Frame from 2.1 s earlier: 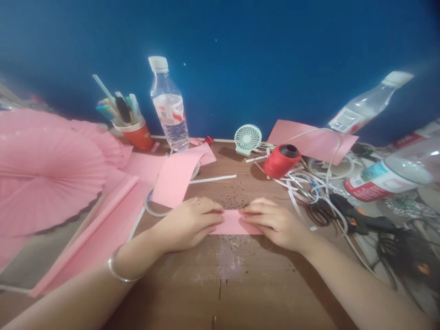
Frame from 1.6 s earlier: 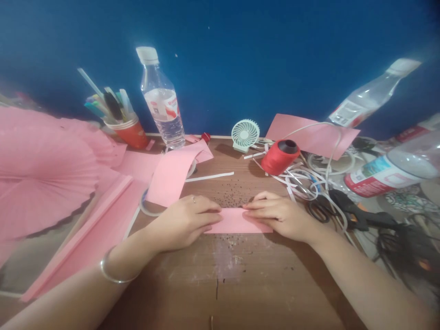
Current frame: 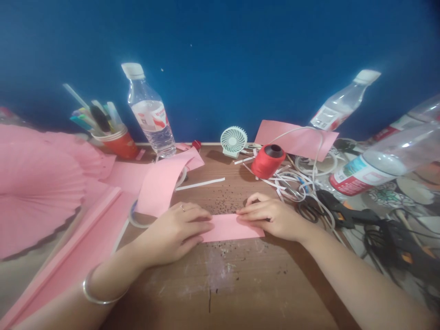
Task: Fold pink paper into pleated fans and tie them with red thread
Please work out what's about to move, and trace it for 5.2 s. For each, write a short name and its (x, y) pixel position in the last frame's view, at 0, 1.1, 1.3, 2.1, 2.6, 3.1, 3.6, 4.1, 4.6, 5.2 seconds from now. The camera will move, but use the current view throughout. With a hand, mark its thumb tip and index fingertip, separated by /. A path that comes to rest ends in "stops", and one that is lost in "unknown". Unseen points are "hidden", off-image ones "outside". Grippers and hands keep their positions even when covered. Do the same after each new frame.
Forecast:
folded pink paper strip: (224, 227) (214, 233) (211, 233) (206, 233) (210, 231) (216, 230) (217, 230) (214, 231) (217, 228) (219, 237)
right hand: (249, 222)/(236, 220) (239, 234)/(214, 225) (241, 236)/(213, 225) (248, 236)/(213, 224) (243, 238)/(208, 224) (258, 226)/(241, 204) (255, 227)/(253, 213) (249, 238)/(221, 227) (248, 230)/(235, 217) (239, 237)/(236, 243)

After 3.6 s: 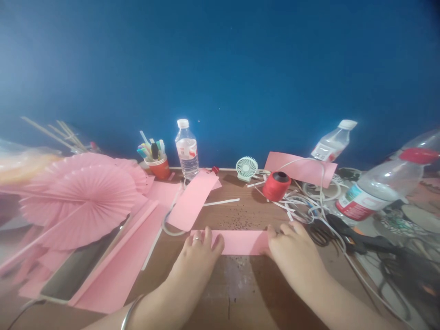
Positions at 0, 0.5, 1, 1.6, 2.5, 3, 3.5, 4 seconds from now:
left hand: (199, 249)/(217, 237) (195, 249)/(198, 246) (211, 239)/(226, 226) (218, 247)/(222, 251) (226, 246)/(232, 248) (225, 245)/(233, 246) (220, 245)/(231, 245) (223, 248)/(230, 244)
right hand: (269, 242)/(267, 229) (264, 250)/(239, 239) (263, 244)/(251, 231) (255, 249)/(253, 254) (251, 245)/(244, 242) (251, 243)/(246, 244) (250, 241)/(249, 245) (252, 244)/(251, 248)

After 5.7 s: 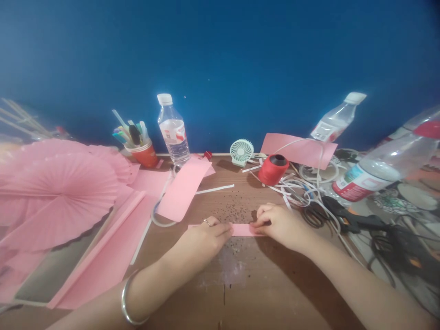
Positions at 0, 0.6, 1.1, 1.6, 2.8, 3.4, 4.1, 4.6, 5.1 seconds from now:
left hand: (217, 240)/(232, 233) (219, 237)/(229, 233) (222, 231)/(231, 233) (222, 230)/(230, 236) (229, 231)/(239, 232) unknown
right hand: (253, 228)/(257, 234) (253, 237)/(246, 227) (252, 231)/(251, 234) (250, 226)/(242, 225) (234, 228)/(232, 227) (235, 227)/(232, 227) (235, 226)/(237, 233) (256, 223)/(252, 221) (247, 224)/(243, 227)

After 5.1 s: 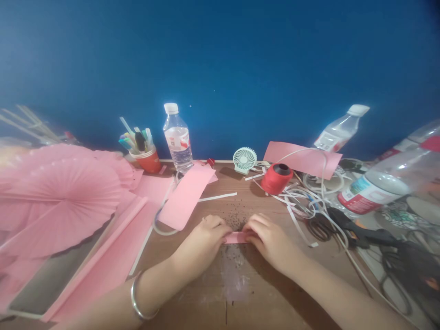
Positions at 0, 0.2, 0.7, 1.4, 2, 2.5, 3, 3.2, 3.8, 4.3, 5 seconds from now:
left hand: (224, 237)/(231, 239) (224, 243)/(225, 248) (224, 248)/(226, 250) (227, 249)/(230, 250) (228, 244)/(229, 250) (228, 243)/(231, 247) (231, 245)/(235, 249) (229, 246)/(235, 248) (229, 244)/(233, 246) (211, 247)/(213, 250) (193, 249)/(204, 247)
right hand: (251, 235)/(247, 238) (252, 238)/(251, 246) (250, 243)/(243, 248) (242, 238)/(241, 244) (248, 239)/(248, 244) (266, 241)/(266, 243) (264, 240)/(265, 242) (267, 240)/(265, 241) (241, 237)/(237, 240) (240, 237)/(239, 243) (239, 237)/(240, 244)

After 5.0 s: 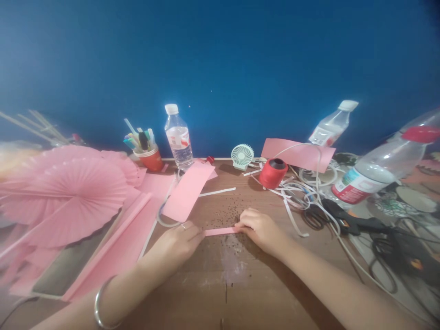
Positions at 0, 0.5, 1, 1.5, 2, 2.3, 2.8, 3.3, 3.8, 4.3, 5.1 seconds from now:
folded pink paper strip: (229, 230) (228, 231) (228, 232) (229, 232) (229, 233) (226, 225) (220, 220) (217, 210) (226, 227) (218, 214) (219, 212)
left hand: (194, 238)/(205, 237) (198, 276)/(206, 239) (221, 234)/(214, 233) (218, 233)/(219, 236) (219, 234)/(220, 237) (212, 228)/(217, 230) (206, 229)/(212, 231) (214, 213)/(214, 229) (228, 227)/(222, 248) (215, 216)/(216, 236) (216, 212)/(215, 225)
right hand: (237, 227)/(238, 234) (238, 227)/(239, 235) (237, 230)/(238, 231) (243, 152)/(244, 144) (243, 154)/(238, 145) (228, 178)/(223, 172) (230, 216)/(234, 219) (227, 201)/(226, 216) (268, 168)/(267, 190) (215, 217)/(214, 220) (222, 207)/(221, 214)

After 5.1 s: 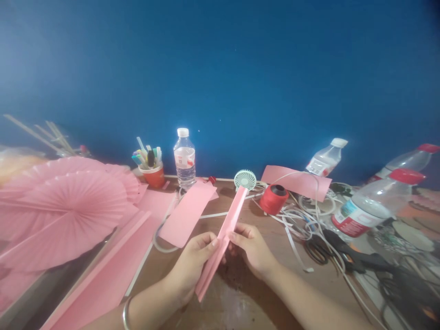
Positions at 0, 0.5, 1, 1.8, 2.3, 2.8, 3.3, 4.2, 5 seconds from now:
folded pink paper strip: (224, 238) (223, 235) (222, 235) (228, 241) (224, 237) (224, 237) (221, 236) (225, 249) (229, 242)
left hand: (221, 238)/(220, 253) (221, 238)/(216, 241) (223, 243)/(218, 240) (222, 246)/(222, 243) (221, 241)/(220, 237) (223, 240)/(220, 236) (216, 233)/(217, 233) (227, 258)/(227, 250) (225, 255)/(219, 252)
right hand: (227, 233)/(226, 241) (226, 234)/(221, 236) (226, 235)/(219, 234) (228, 233)/(229, 239) (228, 227)/(226, 233) (227, 232)/(227, 245) (228, 230)/(225, 236) (242, 214)/(246, 222) (295, 186)/(288, 197)

